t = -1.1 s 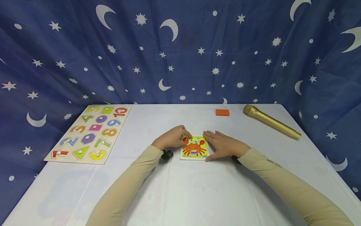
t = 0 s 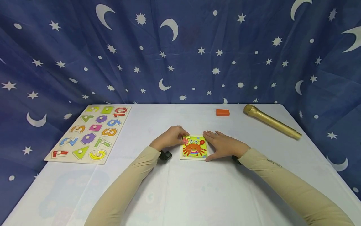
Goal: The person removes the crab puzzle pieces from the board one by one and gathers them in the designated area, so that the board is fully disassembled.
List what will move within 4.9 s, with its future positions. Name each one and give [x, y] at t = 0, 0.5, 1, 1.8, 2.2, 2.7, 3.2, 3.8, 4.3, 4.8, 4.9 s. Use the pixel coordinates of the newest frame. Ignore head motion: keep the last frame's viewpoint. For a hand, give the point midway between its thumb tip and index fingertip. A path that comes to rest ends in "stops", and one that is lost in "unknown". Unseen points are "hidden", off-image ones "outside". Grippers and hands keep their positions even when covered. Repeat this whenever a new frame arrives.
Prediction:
puzzle piece with open red claw: [186, 140] [186, 140] [185, 140] [159, 118] [157, 119] [157, 120] [159, 119] stops
left hand: [187, 139] [186, 139] [184, 140] [158, 118] [156, 119] [155, 119] [157, 119] [159, 118] [172, 125] [189, 140] [189, 142]

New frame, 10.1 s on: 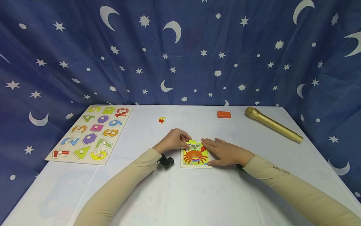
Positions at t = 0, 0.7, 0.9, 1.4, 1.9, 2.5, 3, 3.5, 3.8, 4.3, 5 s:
yellow puzzle piece with crab eyes: [192, 144] [176, 126] [172, 119] [167, 113] [170, 117] stops
left hand: [190, 144] [174, 126] [170, 120] [166, 115] [167, 118] [168, 119] [168, 119] [168, 119] [168, 119] [177, 119] [197, 145]

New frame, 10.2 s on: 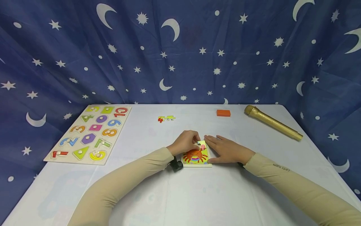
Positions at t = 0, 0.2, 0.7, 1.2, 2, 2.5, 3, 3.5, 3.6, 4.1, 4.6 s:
puzzle piece with round red claw: [202, 146] [202, 146] [203, 145] [197, 139] [179, 114] [180, 118] stops
left hand: [199, 145] [199, 146] [199, 145] [194, 138] [177, 114] [177, 118] [177, 118] [177, 115] [177, 114] [185, 136] [185, 153]

